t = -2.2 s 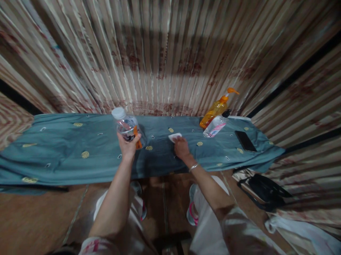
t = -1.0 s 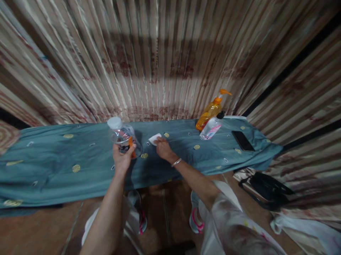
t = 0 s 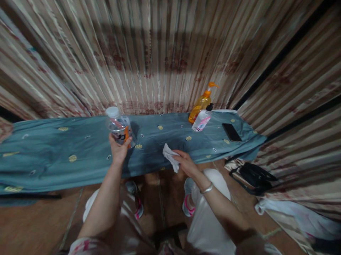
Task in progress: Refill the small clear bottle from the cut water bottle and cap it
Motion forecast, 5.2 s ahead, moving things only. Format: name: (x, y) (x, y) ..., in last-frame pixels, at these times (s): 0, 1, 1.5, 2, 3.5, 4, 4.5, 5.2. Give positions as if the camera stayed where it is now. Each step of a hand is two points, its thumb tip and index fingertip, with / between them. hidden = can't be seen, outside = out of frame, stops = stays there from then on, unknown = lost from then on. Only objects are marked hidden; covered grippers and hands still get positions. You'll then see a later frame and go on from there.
white tissue: (172, 157) (178, 149) (176, 146) stops
black smartphone: (231, 132) (231, 132) (231, 132) (231, 132) (230, 132) (194, 146) (158, 145) (156, 147)
left hand: (132, 137)/(116, 131) (157, 164)/(149, 153) (166, 160)/(161, 149) (208, 184)/(208, 163) (186, 162)/(188, 154) (181, 152)/(183, 148) (149, 141)/(156, 141) (146, 144)/(152, 144)
right hand: (171, 156)/(168, 153) (177, 149)/(174, 146) (195, 143)/(192, 137) unknown

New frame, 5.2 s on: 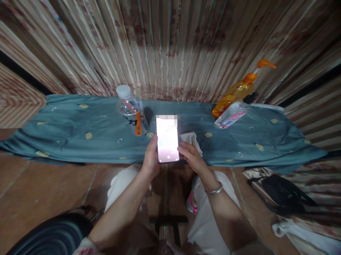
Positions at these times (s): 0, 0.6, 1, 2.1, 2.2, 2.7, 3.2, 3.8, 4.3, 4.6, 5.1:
black smartphone: (168, 140) (168, 139) (167, 139) (168, 138) (169, 139) (169, 139) (173, 142) (178, 145) (176, 143) stops
right hand: (175, 147)/(171, 149) (165, 158)/(167, 153) (167, 156)/(167, 151) (176, 148)/(172, 150) (175, 149)/(171, 150) (174, 148)/(171, 150) (190, 140)/(191, 127) (194, 136)/(187, 132) (185, 143)/(180, 141) (182, 148)/(177, 144) (181, 147)/(176, 144)

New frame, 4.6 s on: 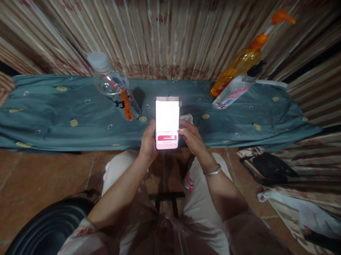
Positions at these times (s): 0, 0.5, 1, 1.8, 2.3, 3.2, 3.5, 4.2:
left hand: (154, 118)/(162, 119) (153, 118)/(164, 120) (158, 121)/(168, 124) (157, 119)/(166, 120) (154, 118)/(165, 120) (151, 117)/(160, 120) (150, 117)/(163, 119) (152, 115)/(163, 118)
right hand: (176, 131)/(171, 127) (175, 131)/(170, 127) (179, 126)/(174, 123) (179, 124)/(174, 125) (173, 129)/(170, 131) (169, 134)/(163, 132) (169, 132)/(163, 133) (171, 134)/(164, 133)

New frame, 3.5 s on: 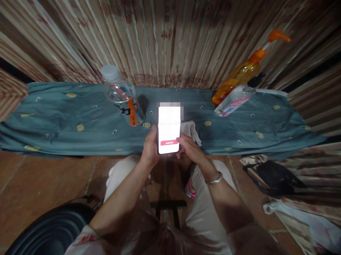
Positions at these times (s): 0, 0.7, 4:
black smartphone: (169, 130) (170, 130) (176, 121)
right hand: (173, 138)/(166, 139) (174, 140)/(168, 139) (177, 132)/(177, 119)

